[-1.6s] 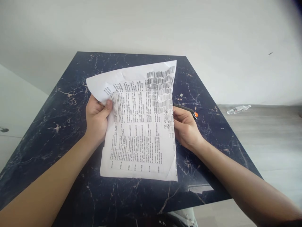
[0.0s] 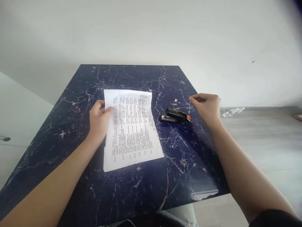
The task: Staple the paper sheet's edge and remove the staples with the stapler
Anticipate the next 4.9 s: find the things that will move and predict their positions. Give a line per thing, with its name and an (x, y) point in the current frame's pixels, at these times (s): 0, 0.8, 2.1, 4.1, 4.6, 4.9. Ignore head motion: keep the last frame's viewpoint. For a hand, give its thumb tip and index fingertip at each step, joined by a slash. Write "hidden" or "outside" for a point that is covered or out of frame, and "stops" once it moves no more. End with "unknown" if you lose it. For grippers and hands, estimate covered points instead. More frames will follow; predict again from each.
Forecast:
printed white paper sheets: (131, 129) (132, 133) (103, 135) stops
black stapler with orange button: (175, 117) (175, 117) (147, 144) (117, 139) stops
left hand: (113, 108)/(111, 106) (112, 111)/(108, 103) (124, 113)/(129, 111) unknown
right hand: (191, 99)/(189, 101) (184, 102)/(179, 98) (147, 150)/(141, 143) (100, 112)/(99, 106) (122, 116)/(121, 123) (121, 127)/(119, 132)

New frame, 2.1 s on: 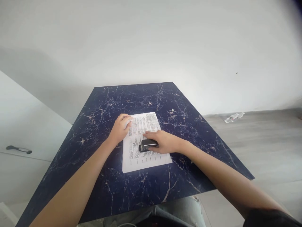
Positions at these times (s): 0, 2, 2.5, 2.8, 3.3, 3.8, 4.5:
black stapler with orange button: (150, 145) (126, 143) (126, 143) (126, 144) (125, 144) (129, 123) (125, 137)
small silver strip of staples: (172, 110) (172, 110) (172, 110) (172, 110) (172, 110) (172, 110) (108, 111)
right hand: (151, 149)/(145, 144) (112, 122)/(110, 118) (130, 123)/(129, 130) (129, 132)/(128, 137) (123, 148)/(121, 139) (133, 127)/(124, 122) (124, 142)/(124, 138)

